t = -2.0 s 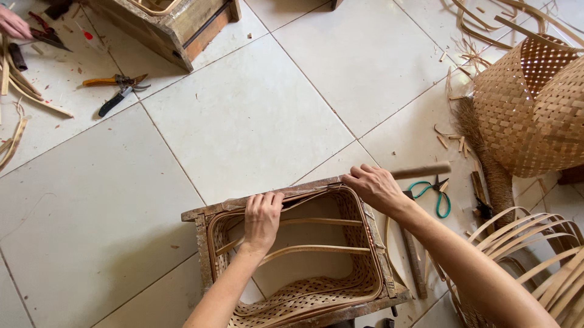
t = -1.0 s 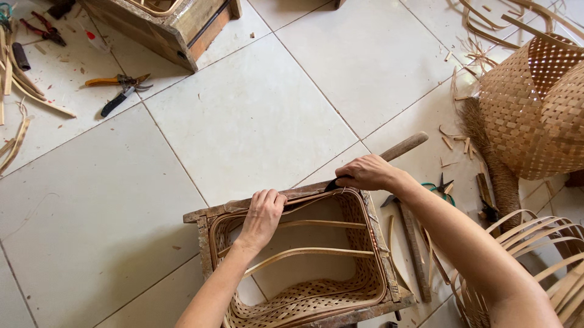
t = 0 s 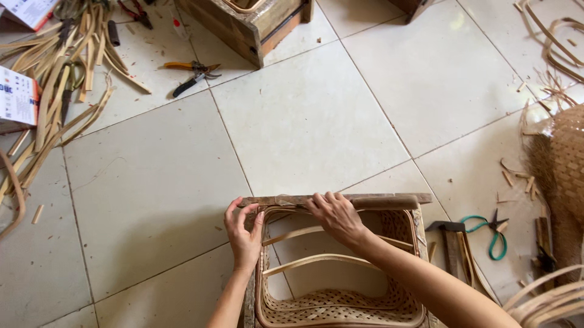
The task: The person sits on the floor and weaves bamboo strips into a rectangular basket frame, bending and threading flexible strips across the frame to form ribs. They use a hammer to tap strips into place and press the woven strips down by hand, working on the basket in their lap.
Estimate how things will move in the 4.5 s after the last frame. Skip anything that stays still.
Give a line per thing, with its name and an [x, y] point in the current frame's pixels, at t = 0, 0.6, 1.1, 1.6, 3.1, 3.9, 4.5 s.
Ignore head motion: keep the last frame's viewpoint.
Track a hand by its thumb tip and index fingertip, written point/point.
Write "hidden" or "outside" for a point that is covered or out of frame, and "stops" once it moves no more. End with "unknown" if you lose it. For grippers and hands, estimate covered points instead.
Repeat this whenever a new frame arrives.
knife with long wooden handle: [356, 202] [347, 177] [330, 190] [325, 176] [466, 324] stops
bamboo rib strip: hidden hidden hidden hidden hidden [487, 298] [452, 282]
left hand: [262, 214]/[255, 207] [266, 215]/[241, 199] [267, 214]/[262, 206] [267, 213]/[264, 208] [272, 213]/[273, 209] outside/[357, 317] outside/[360, 327]
right hand: [319, 207]/[312, 196] [305, 197]/[308, 196] [295, 203]/[289, 195] [284, 197]/[290, 194] [335, 222]/[328, 212] [465, 241]/[472, 236] [458, 229]/[451, 222]

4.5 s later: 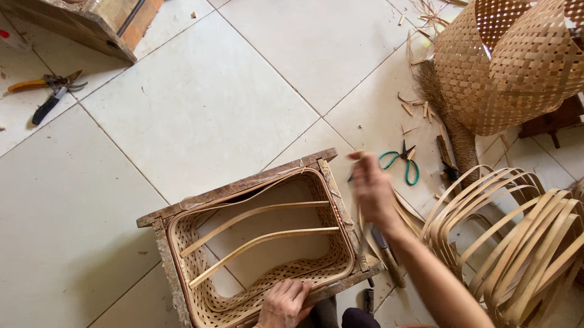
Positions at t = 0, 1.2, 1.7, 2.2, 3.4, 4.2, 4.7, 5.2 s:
bamboo rib strip: [360, 214] [313, 235] [310, 220] stops
bamboo rib strip: hidden hidden hidden [385, 194] [293, 241] [285, 236] stops
bamboo rib strip: hidden hidden hidden hidden [398, 199] [402, 194] [396, 197] [269, 248]
left hand: [306, 310]/[307, 282] [270, 185]/[267, 182] [295, 298]/[283, 279] [291, 316]/[284, 299] [252, 190]/[247, 186] [234, 219]/[231, 211] [276, 322]/[268, 299] [271, 323]/[264, 302]
right hand: [356, 166]/[351, 161] [293, 190]/[294, 190] [379, 168]/[387, 158] [381, 137]/[376, 139] [276, 198]/[276, 196] [380, 176]/[384, 167] [391, 134]/[390, 134] [253, 187]/[254, 196]

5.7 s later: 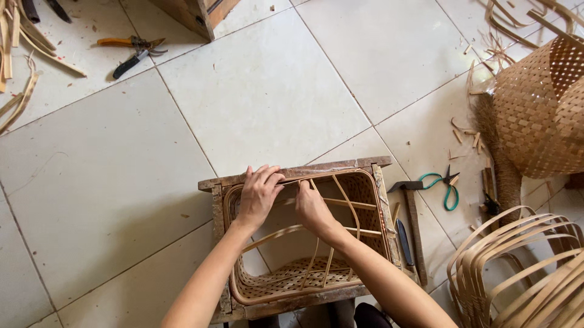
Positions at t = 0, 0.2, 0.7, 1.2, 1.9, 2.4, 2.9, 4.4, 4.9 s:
hammer with wooden handle: [415, 230] [415, 230] [415, 230] [415, 230] [415, 230] [415, 230] [415, 230] [429, 208] [332, 194]
bamboo rib strip: [396, 215] [396, 215] [396, 215] [401, 245] [292, 247] [297, 243] [297, 244] [295, 232] [295, 232]
left hand: [282, 186]/[282, 177] [282, 186]/[281, 181] [278, 185]/[278, 181] [260, 191]/[259, 187] [267, 186]/[265, 181] [266, 185]/[267, 180] [267, 186]/[267, 180] [260, 184]/[267, 179] [253, 185]/[267, 178]
right hand: [299, 191]/[303, 192] [298, 197]/[302, 196] [292, 196]/[295, 193] [391, 206]/[401, 206] [280, 184]/[278, 180] [284, 195]/[286, 192] [284, 196]/[286, 194] [420, 201]/[424, 198] [339, 211]/[334, 184]

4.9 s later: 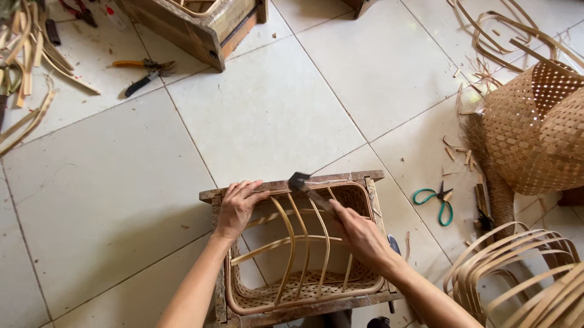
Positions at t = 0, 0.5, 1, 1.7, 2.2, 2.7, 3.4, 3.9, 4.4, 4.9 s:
hammer with wooden handle: [328, 208] [393, 212] [403, 226] [416, 310] [366, 319] [332, 318] [275, 269] [276, 208] [288, 206] [373, 213]
left hand: [253, 198]/[266, 192] [259, 199]/[266, 194] [259, 199]/[266, 194] [233, 302]/[215, 271] [235, 292]/[218, 272] [226, 281]/[220, 266] [206, 277]/[219, 264] [232, 279]/[225, 265] [233, 280]/[223, 263] [338, 283]/[351, 272]
right hand: [336, 225]/[331, 199] [391, 220]/[398, 197] [399, 242]/[403, 221] outside/[428, 311] outside/[379, 309] [344, 325]/[329, 302] [279, 274]/[267, 252] [285, 214]/[276, 192] [296, 211]/[287, 190] [372, 223]/[374, 201]

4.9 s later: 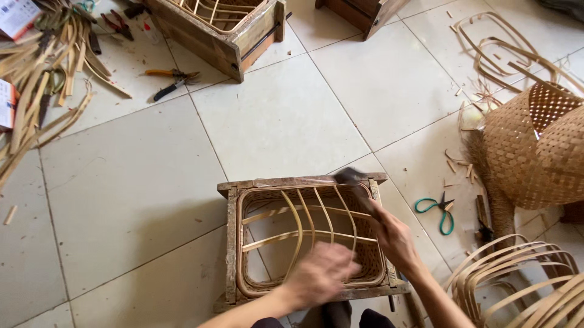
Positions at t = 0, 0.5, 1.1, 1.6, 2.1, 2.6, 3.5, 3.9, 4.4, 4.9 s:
wooden mold with woven rectangular basket: [310, 241] [295, 227] [140, 169] [161, 131] stops
hammer with wooden handle: [374, 210] [432, 253] [369, 253] [406, 193] [432, 87] [431, 68] [422, 122] [382, 205] [474, 170] [343, 260]
bamboo rib strip: [353, 226] [337, 216] [174, 162] [137, 144] [137, 144] hidden hidden hidden hidden hidden
bamboo rib strip: [330, 228] [316, 220] [155, 161] [118, 142] [118, 142] hidden hidden hidden hidden hidden
bamboo rib strip: [313, 230] [297, 221] [137, 157] [111, 139] hidden hidden hidden hidden hidden hidden
bamboo rib strip: [300, 232] [285, 223] [121, 156] [97, 136] hidden hidden hidden hidden hidden hidden
dark wooden mold with ribbed basket: [363, 15] [363, 15] [363, 15] [363, 15] [363, 15] outside [480, 33] [436, 107] [408, 117] [355, 148]
left hand: [340, 278]/[352, 267] [366, 289]/[377, 269] [221, 222]/[217, 201] [228, 190]/[231, 166] [272, 187]/[274, 159] [272, 198]/[275, 159] [287, 179]/[295, 155] [371, 203]/[371, 156] [341, 186]/[356, 153] [353, 210]/[351, 193]
right hand: [374, 222]/[375, 201] [422, 250]/[426, 242] [370, 256]/[381, 238] [410, 216]/[406, 211] [420, 102]/[421, 112] [415, 86]/[416, 95] [403, 140]/[404, 148] [373, 244]/[377, 243] [460, 191]/[460, 196] [396, 278]/[397, 284]

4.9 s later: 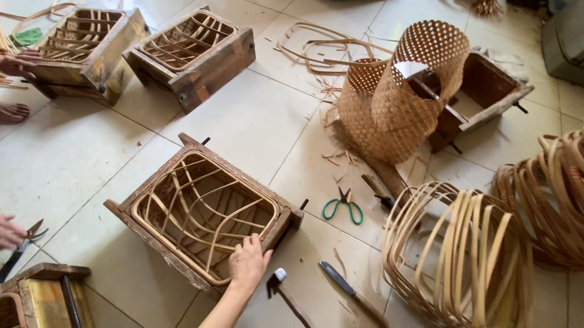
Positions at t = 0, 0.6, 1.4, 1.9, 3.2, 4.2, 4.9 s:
hammer with wooden handle: [290, 301] [374, 283] hidden hidden hidden hidden hidden
dark wooden mold with ribbed basket: [205, 217] [222, 255] [224, 287] [258, 320] [261, 299] stops
bunch of long bamboo strips: hidden hidden hidden hidden [243, 294] [292, 306] [278, 283]
left hand: [266, 253]/[254, 239] [251, 310]/[252, 280] outside/[260, 312] outside outside outside outside
right hand: [341, 283]/[346, 288] [372, 308]/[374, 311] outside outside [192, 324]/[202, 308] [236, 281]/[233, 283] [244, 252]/[254, 265]

